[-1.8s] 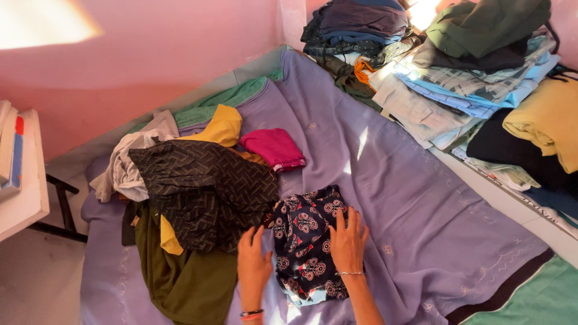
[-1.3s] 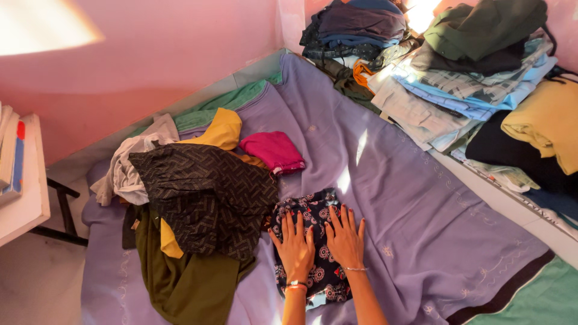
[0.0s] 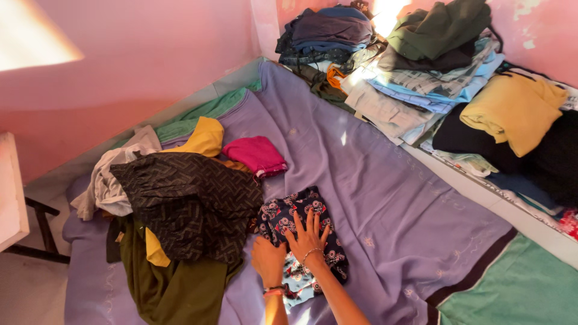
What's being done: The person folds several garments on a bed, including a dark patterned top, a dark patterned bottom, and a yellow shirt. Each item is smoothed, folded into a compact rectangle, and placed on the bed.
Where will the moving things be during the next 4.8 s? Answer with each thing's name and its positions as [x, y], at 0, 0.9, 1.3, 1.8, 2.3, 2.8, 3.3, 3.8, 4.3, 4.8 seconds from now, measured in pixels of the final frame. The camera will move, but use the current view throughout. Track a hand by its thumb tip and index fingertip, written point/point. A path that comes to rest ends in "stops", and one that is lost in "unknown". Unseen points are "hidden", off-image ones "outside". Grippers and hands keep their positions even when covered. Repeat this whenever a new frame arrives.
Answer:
navy garment with red and white floral print: [303, 242] [314, 243] [371, 230] [400, 202] [380, 188] [374, 176] [368, 174] [368, 174] [373, 174] [373, 174]
left hand: [284, 244]/[263, 242] [312, 220]/[304, 203] [416, 255]/[421, 237] [363, 197]/[369, 192] [354, 173]/[356, 169] [359, 174]/[334, 150] [365, 154]/[365, 137] [361, 161]/[353, 148] [361, 169]/[350, 153] [303, 197]/[291, 184]
right hand: [287, 232]/[298, 211] [341, 212]/[324, 214] [390, 229]/[364, 224] [402, 194]/[380, 185] [429, 196]/[410, 187] [401, 182]/[408, 193] [378, 171]/[382, 150] [372, 174]/[386, 155] [374, 180]/[388, 163] [353, 202]/[373, 182]

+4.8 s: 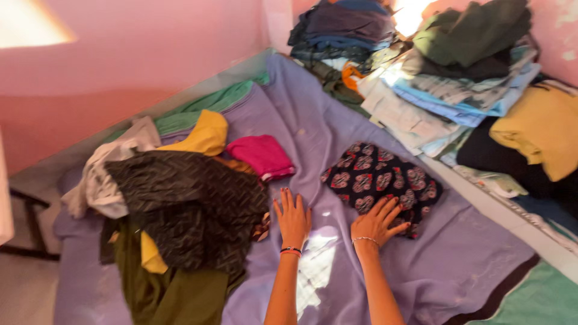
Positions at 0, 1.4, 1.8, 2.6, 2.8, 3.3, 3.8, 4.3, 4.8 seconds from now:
black herringbone-patterned shorts: [190, 206] [199, 205] [217, 202] [314, 216] [318, 212] [318, 216] [333, 231] [344, 254] [346, 245]
left hand: [310, 209]/[299, 194] [243, 223]/[221, 218] [227, 231]/[231, 223] [279, 236]/[248, 234] [280, 239]/[252, 236] [291, 251]/[272, 252] [297, 272]/[297, 266] [397, 318]/[404, 317] outside
right hand: [363, 216]/[387, 198] [258, 210]/[255, 197] [299, 199]/[297, 192] [355, 214]/[361, 205] [326, 236]/[326, 214] [332, 236]/[333, 229] [288, 230]/[255, 210] [331, 259]/[322, 273] [342, 289]/[335, 299]

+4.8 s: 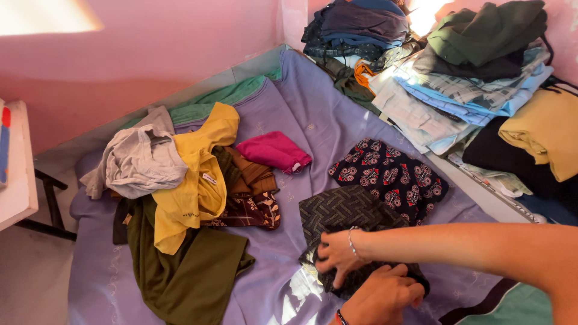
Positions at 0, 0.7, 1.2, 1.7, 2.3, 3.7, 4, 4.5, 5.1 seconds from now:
black herringbone-patterned shorts: [354, 230] [352, 200] [330, 104] [325, 215] [324, 209] [333, 205] [331, 205] [330, 206] [313, 179]
left hand: [403, 308]/[410, 305] [305, 223]/[309, 200] [282, 130]/[282, 114] [367, 291]/[371, 258] [364, 229]/[348, 210] [380, 268]/[384, 243] [380, 283]/[379, 252] [371, 283]/[362, 283] [279, 204]/[267, 192]
right hand: [349, 271]/[341, 281] [381, 126]/[381, 122] [451, 56]/[468, 60] [436, 223]/[434, 215] [370, 208]/[377, 182] [426, 188]/[430, 185] [431, 189]/[435, 181] [435, 194]/[434, 183] [377, 126]/[371, 120]

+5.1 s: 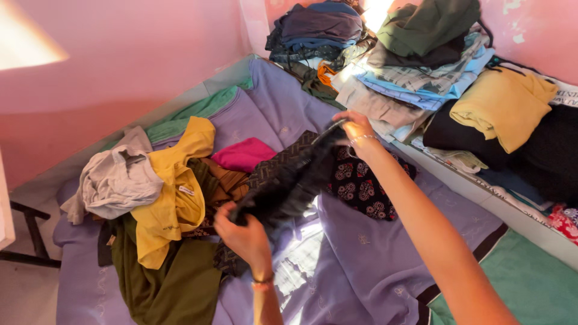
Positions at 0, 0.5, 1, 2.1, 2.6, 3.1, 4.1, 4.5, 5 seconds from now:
black herringbone-patterned shorts: [282, 185] [275, 184] [300, 203] [300, 207] [298, 202] [293, 198] [305, 209] [317, 210] [324, 210]
left hand: [247, 214]/[233, 204] [281, 241]/[280, 236] [335, 281]/[326, 271] [268, 146]/[263, 149] [279, 143]/[265, 126] [332, 212]/[324, 211] [348, 273]/[345, 244] [385, 291]/[375, 256] [287, 222]/[288, 217]
right hand: [342, 125]/[335, 120] [383, 137]/[374, 130] [399, 172]/[397, 165] [315, 161]/[319, 160] [319, 147]/[325, 141] [336, 174]/[340, 173] [405, 181]/[396, 161] [424, 192]/[412, 171] [352, 214]/[349, 209]

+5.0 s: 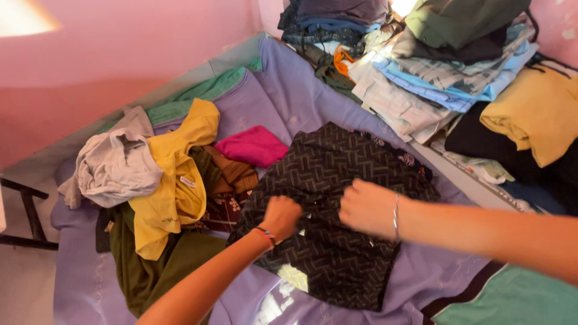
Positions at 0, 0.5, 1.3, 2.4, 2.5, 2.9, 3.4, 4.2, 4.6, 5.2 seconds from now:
black herringbone-patterned shorts: [332, 215] [340, 210] [336, 207] [342, 185] [344, 180] [342, 185] [337, 180] [344, 174] [316, 148] [348, 204]
left hand: [290, 221]/[292, 215] [251, 226]/[235, 236] [245, 233]/[249, 228] [325, 113]/[320, 112] [353, 124]/[337, 113] [353, 164]/[341, 146] [275, 186]/[278, 198] [272, 171]/[275, 164] [235, 211]/[231, 194] [291, 230]/[263, 218]
right hand: [363, 221]/[359, 215] [359, 304]/[354, 290] [355, 304]/[353, 282] [389, 225]/[391, 224] [397, 221]/[402, 224] [395, 225]/[406, 222] [407, 209]/[402, 210] [412, 189]/[415, 185] [421, 120]/[427, 87] [414, 191]/[439, 165]

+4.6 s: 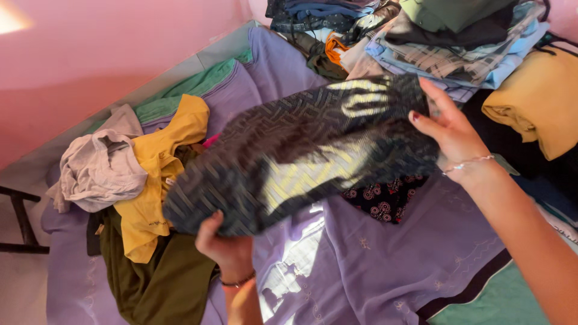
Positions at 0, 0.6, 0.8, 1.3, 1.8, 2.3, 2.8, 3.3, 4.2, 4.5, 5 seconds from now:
black herringbone-patterned shorts: [303, 153] [341, 208] [344, 206] [342, 202] [334, 206] [335, 204] [335, 204] [339, 204] [335, 221] [340, 208] [340, 202]
left hand: [220, 221]/[216, 203] [281, 237]/[251, 226] [330, 206]/[317, 185] [344, 191]/[321, 166] [315, 204]/[296, 185] [330, 226]/[308, 206] [292, 240]/[281, 225] [304, 267]/[313, 244] [284, 264]/[294, 254] [295, 197]/[296, 193] [304, 194]/[306, 178]
right hand: [414, 121]/[420, 86] [410, 193]/[435, 167] [377, 201]/[384, 174] [377, 190]/[383, 163] [372, 213]/[379, 186] [364, 234]/[368, 204] [415, 237]/[390, 208] [409, 230]/[395, 209] [409, 258]/[394, 235] [412, 234]/[404, 222] [406, 232]/[400, 216]

